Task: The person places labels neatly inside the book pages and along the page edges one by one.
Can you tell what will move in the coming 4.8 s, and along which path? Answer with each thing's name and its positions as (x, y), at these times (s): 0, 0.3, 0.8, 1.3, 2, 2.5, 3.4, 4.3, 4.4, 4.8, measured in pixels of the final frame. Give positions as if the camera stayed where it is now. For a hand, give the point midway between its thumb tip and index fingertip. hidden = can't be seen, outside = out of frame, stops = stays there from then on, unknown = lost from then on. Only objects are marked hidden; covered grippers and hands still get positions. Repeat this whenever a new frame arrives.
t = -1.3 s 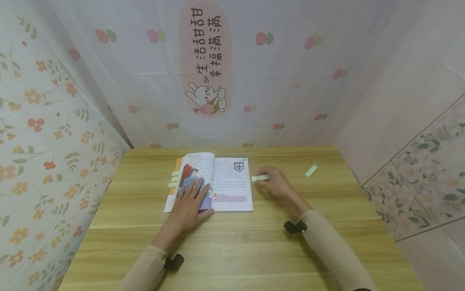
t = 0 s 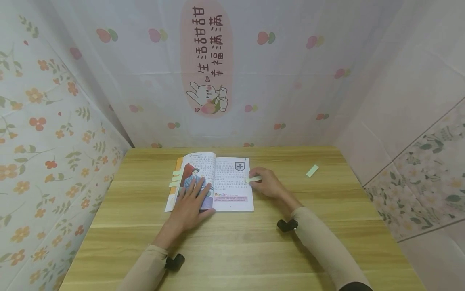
right hand: (253, 182) (252, 182) (252, 181) (252, 181) (252, 181) (252, 181) (252, 183) (251, 190) stops

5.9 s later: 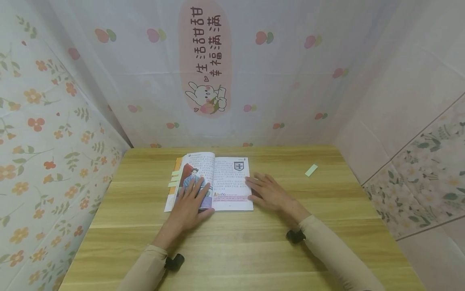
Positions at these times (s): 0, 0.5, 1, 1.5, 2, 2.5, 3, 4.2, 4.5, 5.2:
right hand: (250, 190) (252, 189) (253, 189) (255, 189) (260, 188) (266, 187) (272, 186) (280, 185) (279, 183) (271, 182)

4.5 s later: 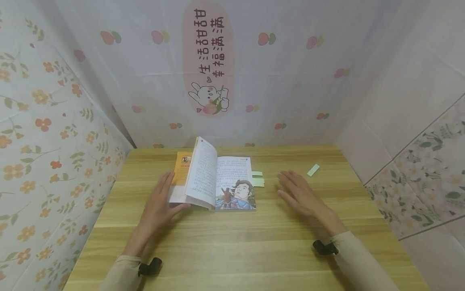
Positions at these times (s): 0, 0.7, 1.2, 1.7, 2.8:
illustrated paperback book: (216, 182) (217, 180) (223, 180) (232, 180) (233, 181)
left hand: (183, 190) (191, 186) (202, 184) (215, 183) (239, 204)
right hand: (281, 183) (273, 182) (261, 179) (256, 177) (266, 183)

